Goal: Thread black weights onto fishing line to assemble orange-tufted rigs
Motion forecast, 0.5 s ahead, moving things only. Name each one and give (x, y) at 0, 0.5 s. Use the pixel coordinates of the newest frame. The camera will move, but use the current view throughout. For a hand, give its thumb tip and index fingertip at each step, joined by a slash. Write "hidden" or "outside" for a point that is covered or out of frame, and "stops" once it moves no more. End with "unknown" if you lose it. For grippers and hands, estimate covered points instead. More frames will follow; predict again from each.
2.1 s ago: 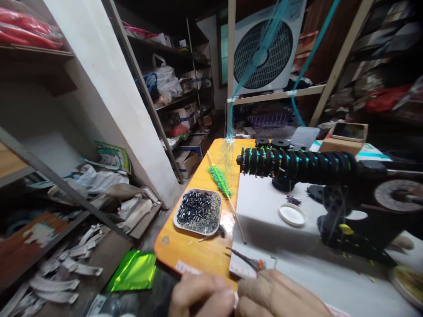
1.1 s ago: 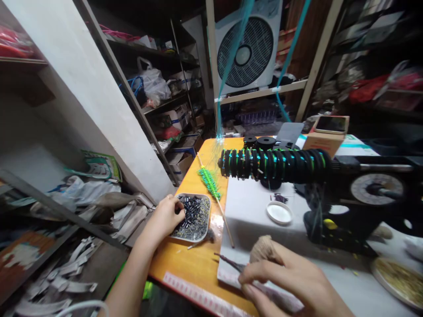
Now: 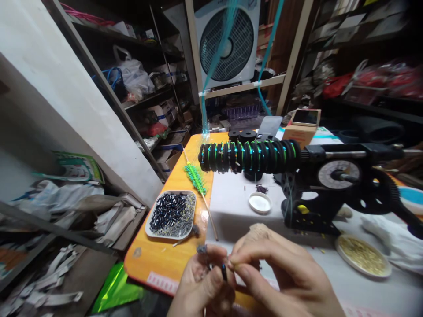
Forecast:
left hand: (217, 268)/(220, 255) (216, 265)/(225, 280)

